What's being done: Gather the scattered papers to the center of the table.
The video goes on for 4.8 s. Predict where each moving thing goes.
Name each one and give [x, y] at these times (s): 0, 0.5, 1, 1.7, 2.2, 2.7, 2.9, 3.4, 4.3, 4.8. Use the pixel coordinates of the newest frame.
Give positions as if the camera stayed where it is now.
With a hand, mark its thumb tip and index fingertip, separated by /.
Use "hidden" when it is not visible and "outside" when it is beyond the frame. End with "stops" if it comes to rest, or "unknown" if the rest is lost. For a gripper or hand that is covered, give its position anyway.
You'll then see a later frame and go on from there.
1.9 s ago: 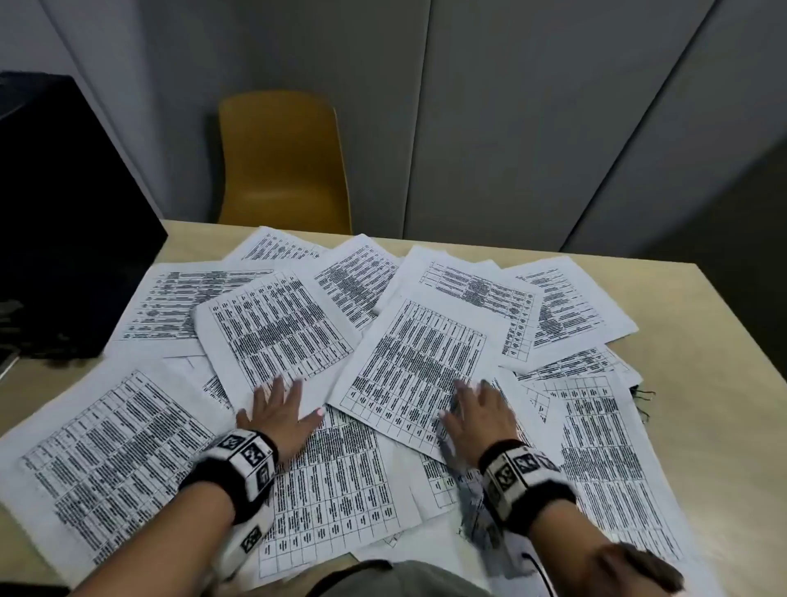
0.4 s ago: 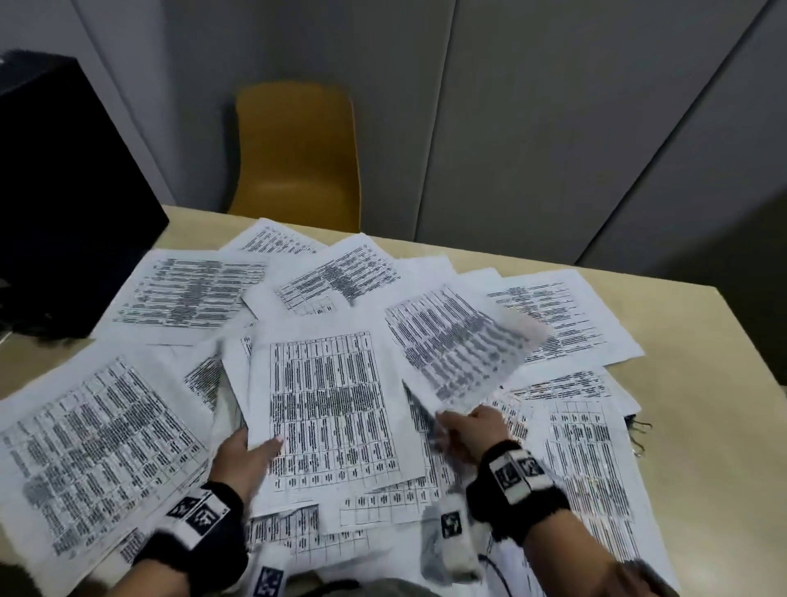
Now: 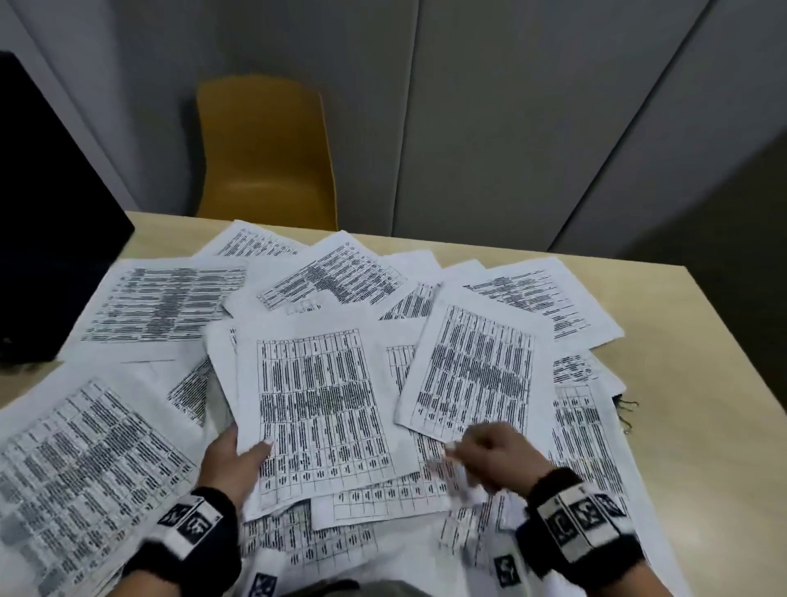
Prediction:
stack of printed sheets: [477, 369] [458, 364] [383, 405] [371, 415] [399, 427] [393, 432] [379, 427] [385, 447] [376, 441] [382, 434]
printed table sheet: [320, 404] [332, 411] [293, 400] [298, 357] hidden hidden hidden hidden hidden hidden
bunch of printed sheets with stained top page: [84, 480] [84, 480] [84, 480] [84, 480] [84, 480] [84, 480] [84, 480] [84, 480] [161, 450] [200, 443]
left hand: [268, 437]/[253, 418] [282, 442]/[268, 427] [308, 428]/[291, 423] [289, 453]/[298, 436] [302, 436]/[297, 416] [285, 429]/[271, 424] [313, 415]/[302, 418] [333, 444]/[327, 421] [157, 467]/[98, 437] [128, 468]/[55, 457]
right hand: [448, 448]/[464, 463] [497, 424]/[517, 408] [449, 449]/[448, 451] [487, 411]/[480, 421] [457, 456]/[468, 449] [445, 465]/[456, 460] [435, 471]/[447, 458] [440, 479]/[454, 468] [447, 452]/[449, 454] [447, 452]/[451, 447]

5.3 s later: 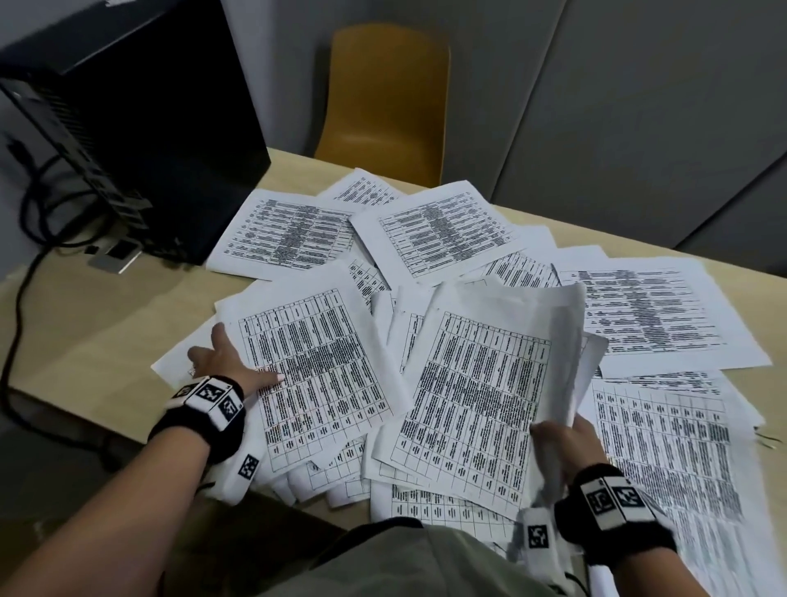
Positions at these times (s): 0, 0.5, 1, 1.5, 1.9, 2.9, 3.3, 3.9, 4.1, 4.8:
stack of printed sheets: [477, 400] [478, 399] [485, 396] [489, 398] [482, 400] [471, 405] [470, 407] [481, 457] [523, 423] [443, 399]
bunch of printed sheets with stained top page: [314, 367] [311, 369] [332, 378] [341, 395] [319, 413] hidden hidden [373, 303] [390, 363] [438, 415]
printed table sheet: [289, 234] [289, 234] [289, 234] [289, 234] [271, 226] hidden hidden hidden [288, 205] [308, 214]
left hand: [280, 379]/[220, 329] [256, 351]/[202, 347] [265, 398]/[262, 388] [281, 412]/[279, 392] [255, 421]/[264, 400] unknown
right hand: [534, 432]/[540, 427] [533, 431]/[542, 425] [533, 431]/[543, 427] [532, 431]/[541, 428] [533, 431]/[541, 420] [530, 437]/[536, 426] [533, 437]/[539, 427] [537, 439]/[537, 431] [535, 438]/[538, 432] [514, 449]/[521, 437]

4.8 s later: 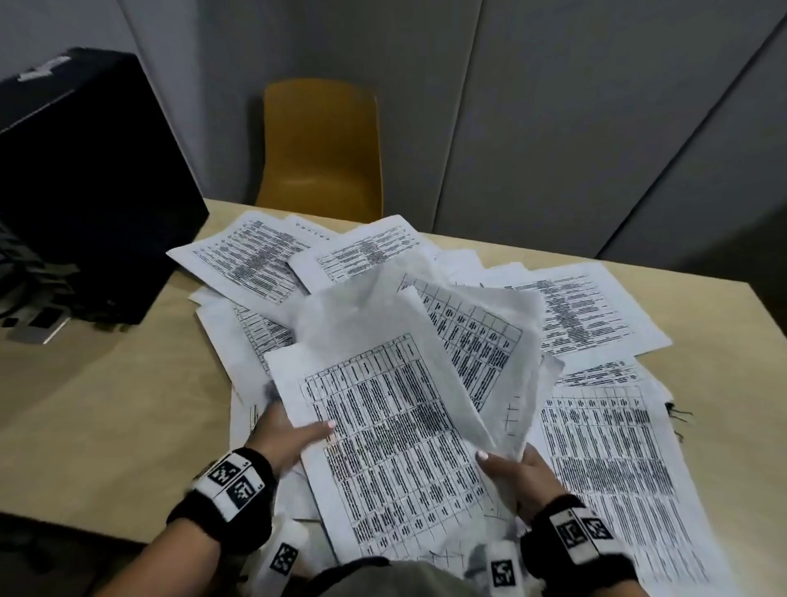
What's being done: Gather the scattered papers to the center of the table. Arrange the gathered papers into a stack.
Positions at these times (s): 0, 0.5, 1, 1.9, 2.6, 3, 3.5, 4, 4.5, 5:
stack of printed sheets: [400, 425] [402, 443] [405, 444] [403, 429] [390, 410] [378, 405] [371, 411] [364, 410] stops
bunch of printed sheets with stained top page: [391, 441] [397, 455] [404, 456] [403, 434] hidden hidden hidden hidden hidden hidden
bunch of printed table sheets: [578, 313] [578, 313] [578, 313] [578, 313] [578, 313] [578, 313] [577, 311] [565, 312] [522, 391] [518, 391]
printed table sheet: [612, 474] [612, 474] [612, 474] [612, 474] [593, 479] [582, 463] stops
left hand: [336, 426]/[324, 394] [347, 430]/[322, 398] [344, 458]/[346, 445] [343, 439]/[337, 415] [349, 426]/[333, 421] [333, 435]/[331, 423] [325, 439]/[321, 417] [318, 439]/[321, 426] [320, 439]/[324, 425] [319, 440]/[319, 421]
right hand: [471, 462]/[478, 449] [457, 466]/[474, 457] [472, 467]/[482, 455] [484, 443]/[487, 431] [632, 483]/[637, 484] [543, 377]/[572, 357] [529, 366]/[549, 348] [560, 361]/[552, 359] [599, 414]/[593, 415] [642, 400]/[637, 406]

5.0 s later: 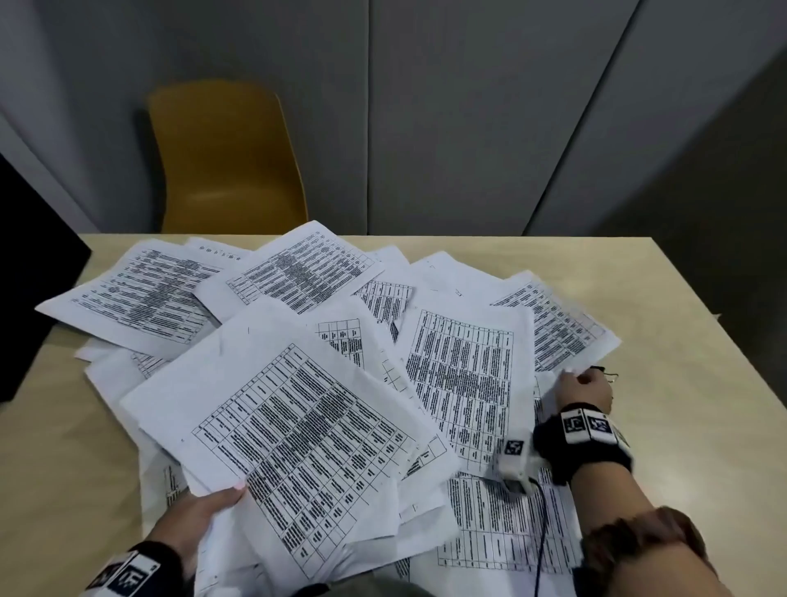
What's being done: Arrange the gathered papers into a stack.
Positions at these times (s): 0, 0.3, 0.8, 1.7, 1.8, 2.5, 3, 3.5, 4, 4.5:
stack of printed sheets: [299, 441] [300, 442] [306, 444] [310, 449] [310, 447] [305, 445] [299, 449] [257, 455] [331, 428] [321, 419]
bunch of printed table sheets: [457, 384] [470, 386] [434, 384] [440, 369] [449, 361] [546, 292] [560, 268] [392, 361] [360, 385] [340, 390]
printed table sheet: [492, 511] [490, 522] [453, 553] [456, 539] [463, 523] [501, 424] [457, 383] [381, 517] [357, 510] [339, 516]
left hand: [248, 489]/[249, 465] [248, 484]/[253, 472] [247, 487]/[251, 472] [250, 489]/[251, 464] [251, 489]/[251, 464] [263, 480]/[246, 474] [254, 486]/[253, 474] [257, 459]/[255, 461] [259, 477]/[251, 474] [249, 449]/[247, 447]
right hand: [569, 372]/[567, 378] [572, 411]/[565, 408] [475, 439]/[505, 433] [485, 432]/[489, 425] [492, 425]/[495, 418] [597, 377]/[598, 378] [563, 354]/[564, 362] [457, 419]/[457, 408] [430, 407]/[431, 394] [413, 414]/[410, 407]

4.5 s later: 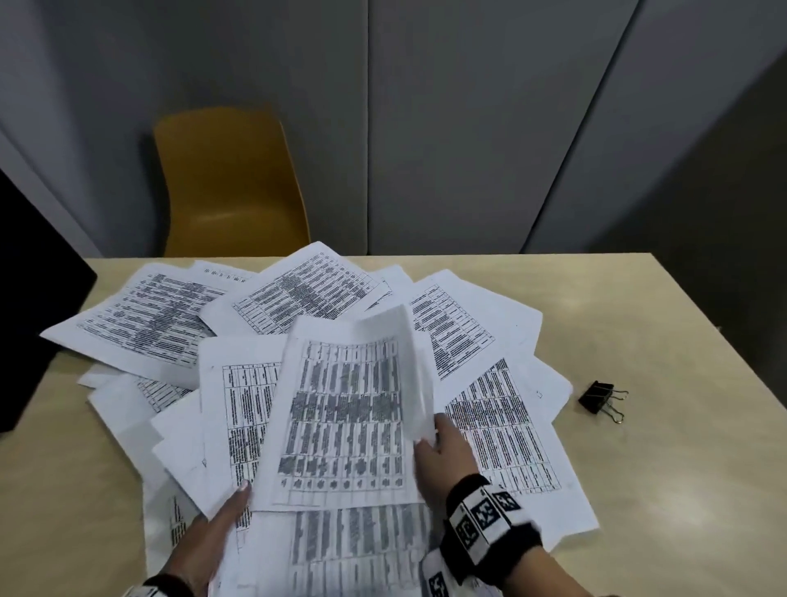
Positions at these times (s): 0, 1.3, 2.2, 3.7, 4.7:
stack of printed sheets: [330, 443] [301, 433] [307, 438] [311, 440] [300, 457]
bunch of printed table sheets: [347, 412] [306, 421] [310, 418] [314, 423] hidden
printed table sheet: [354, 548] [328, 554] [330, 565] [335, 569] hidden
bunch of printed table sheets: [445, 327] [447, 326] [447, 363] [468, 404] [361, 436]
left hand: [257, 477]/[253, 474] [253, 505]/[248, 484] [251, 500]/[244, 486] [255, 503]/[251, 481] [259, 492]/[255, 492]
right hand: [423, 436]/[419, 429] [487, 378]/[484, 369] [529, 408]/[563, 407] [527, 428]/[533, 418] [428, 422]/[426, 430]

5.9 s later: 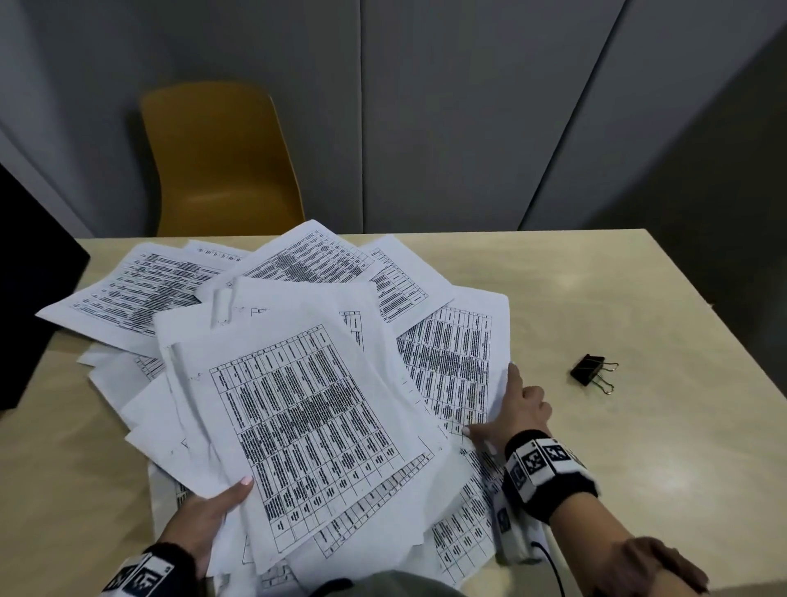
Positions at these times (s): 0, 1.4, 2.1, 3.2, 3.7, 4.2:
stack of printed sheets: [301, 425] [299, 423] [300, 425] [272, 422] [278, 426] [233, 413]
bunch of printed table sheets: [301, 421] [299, 421] [300, 422] [272, 422] [278, 426] [233, 409]
few printed table sheets: [453, 363] [448, 386] [440, 376] [464, 379] [455, 373] [464, 347]
left hand: [256, 475]/[245, 456] [253, 472]/[250, 456] [256, 471]/[251, 462] [224, 475]/[226, 464] [230, 479]/[227, 463] [193, 480]/[215, 468]
right hand: [464, 424]/[515, 368] [488, 398]/[493, 408] [448, 419]/[452, 417] [473, 409]/[511, 413] [486, 414]/[497, 408] [488, 400]/[497, 406]

